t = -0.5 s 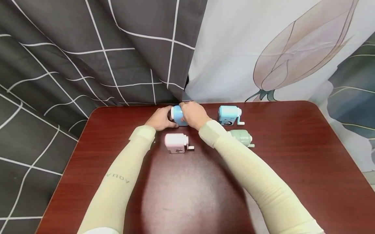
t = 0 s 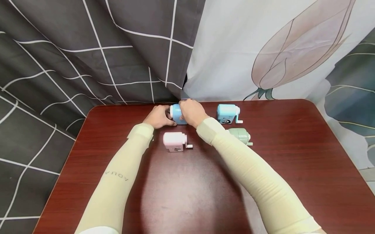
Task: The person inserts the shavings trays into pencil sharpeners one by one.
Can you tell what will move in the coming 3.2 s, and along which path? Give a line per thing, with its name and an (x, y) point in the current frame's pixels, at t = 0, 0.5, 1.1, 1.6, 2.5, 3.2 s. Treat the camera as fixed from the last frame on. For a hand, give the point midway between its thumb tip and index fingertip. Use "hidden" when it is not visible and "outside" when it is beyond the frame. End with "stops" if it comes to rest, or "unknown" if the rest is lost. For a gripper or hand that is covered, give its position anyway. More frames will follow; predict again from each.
left hand: (177, 119) (170, 117) (169, 117) (170, 118) (175, 118) (176, 119)

